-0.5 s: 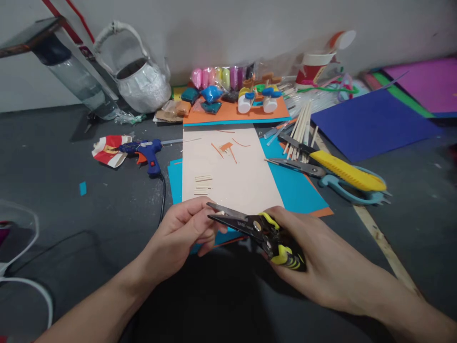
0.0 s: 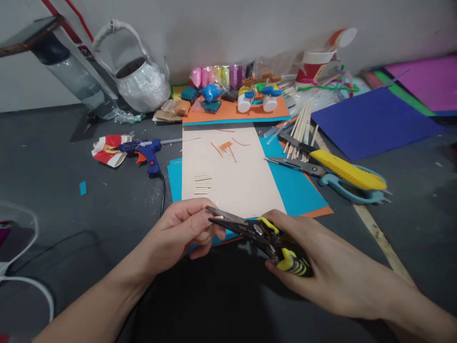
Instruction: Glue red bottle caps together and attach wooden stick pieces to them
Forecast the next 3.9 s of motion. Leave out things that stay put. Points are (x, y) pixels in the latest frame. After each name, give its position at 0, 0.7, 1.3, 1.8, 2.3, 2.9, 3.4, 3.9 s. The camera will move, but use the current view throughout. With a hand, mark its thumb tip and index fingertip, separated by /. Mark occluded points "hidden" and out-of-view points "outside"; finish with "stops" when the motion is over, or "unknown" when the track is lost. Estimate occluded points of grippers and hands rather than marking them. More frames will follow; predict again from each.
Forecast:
yellow and black snips: (261, 236) (264, 224) (262, 233) (268, 220) (266, 233) (265, 231) (265, 232) (276, 205)
short wooden stick piece: (218, 217) (214, 205) (215, 209) (214, 206) (215, 210) (212, 206) (211, 207) (205, 202)
left hand: (213, 212)/(219, 233) (210, 201)/(214, 210) (213, 208)/(214, 215) (212, 203)/(214, 211) (213, 205)/(219, 217) (213, 203)/(220, 217) (211, 203)/(220, 219) (206, 197)/(216, 208)
right hand: (277, 257)/(266, 245) (275, 243)/(271, 232) (277, 253)/(273, 246) (274, 241)/(273, 233) (280, 246)/(279, 244) (278, 246)/(277, 242) (274, 250)/(272, 244) (271, 225)/(283, 219)

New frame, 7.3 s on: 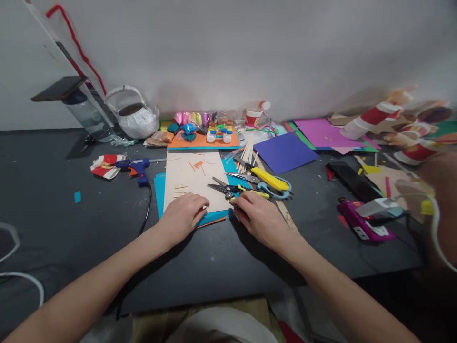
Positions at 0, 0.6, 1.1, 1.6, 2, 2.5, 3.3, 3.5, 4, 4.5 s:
left hand: (207, 209)/(209, 211) (199, 225)/(197, 224) (197, 229)/(193, 232) (193, 222)/(191, 222) (196, 227)/(193, 224) (194, 226)/(194, 224) (205, 156)/(203, 158) (204, 150)/(202, 145) (203, 149)/(202, 143) (203, 146)/(202, 141)
right hand: (237, 209)/(234, 206) (226, 211)/(224, 213) (222, 217)/(224, 220) (221, 218)/(223, 220) (221, 212)/(223, 215) (233, 204)/(234, 210) (247, 183)/(250, 190) (247, 164)/(249, 169) (239, 153)/(241, 157) (227, 145)/(228, 147)

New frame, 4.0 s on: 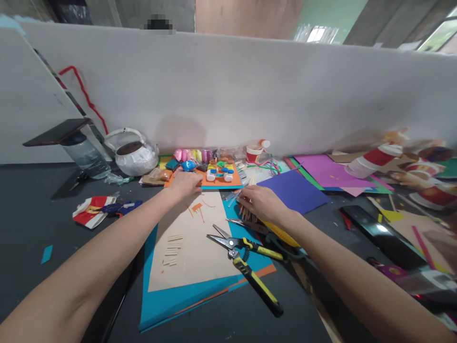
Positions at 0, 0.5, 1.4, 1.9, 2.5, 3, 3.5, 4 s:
right hand: (241, 197)/(243, 201) (227, 187)/(228, 188) (213, 189)/(211, 180) (210, 186)/(210, 179) (210, 185)/(211, 178) (217, 181)/(216, 181) (218, 183)/(221, 184) (219, 181)/(222, 183)

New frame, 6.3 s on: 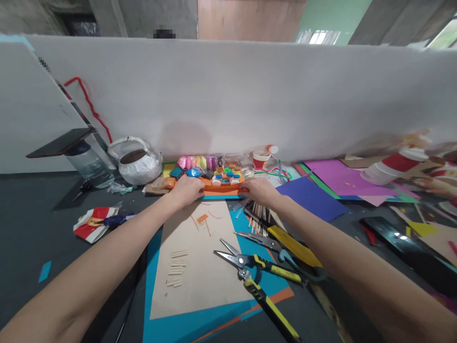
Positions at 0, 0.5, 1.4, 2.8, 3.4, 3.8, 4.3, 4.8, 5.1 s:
orange paper sheet: (214, 188) (215, 189) (217, 188) (228, 189) (229, 189) (230, 190) (234, 189) (235, 188) (238, 188)
left hand: (203, 194)/(202, 188) (203, 195)/(202, 189) (206, 193)/(204, 188) (225, 198)/(223, 190) unknown
right hand: (239, 193)/(243, 190) (239, 194)/(243, 192) (240, 192)/(243, 190) (236, 195)/(235, 189) (235, 198)/(237, 193) (241, 199)/(240, 200) (255, 205)/(256, 208) (283, 198)/(279, 201) (311, 188)/(304, 193)

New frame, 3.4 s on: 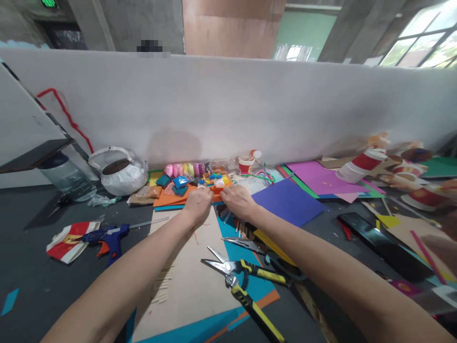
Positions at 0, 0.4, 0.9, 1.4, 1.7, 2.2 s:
orange paper sheet: (216, 194) (217, 195) (221, 194) (221, 193) (223, 193) (205, 283)
right hand: (223, 203)/(224, 198) (227, 203)/(227, 205) (240, 209)/(242, 212) (266, 200)/(263, 203) (289, 189)/(284, 195) (301, 310)/(303, 304)

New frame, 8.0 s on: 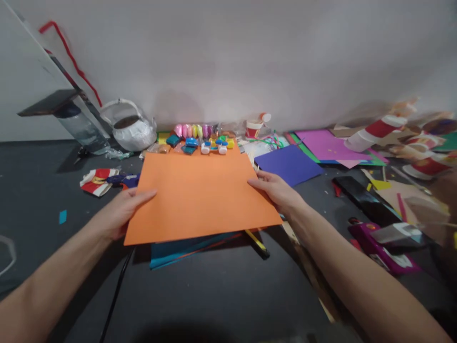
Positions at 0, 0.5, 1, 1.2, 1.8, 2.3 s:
yellow and black snips: (256, 242) (256, 242) (256, 242) (239, 211) (265, 196) (272, 205)
orange paper sheet: (202, 194) (165, 303) (188, 293) (187, 309) (154, 286) (187, 288)
right hand: (247, 181)/(240, 174) (241, 265)/(225, 254) (263, 249)/(266, 247) (252, 242)/(255, 241) (266, 213)/(271, 213) outside/(201, 314)

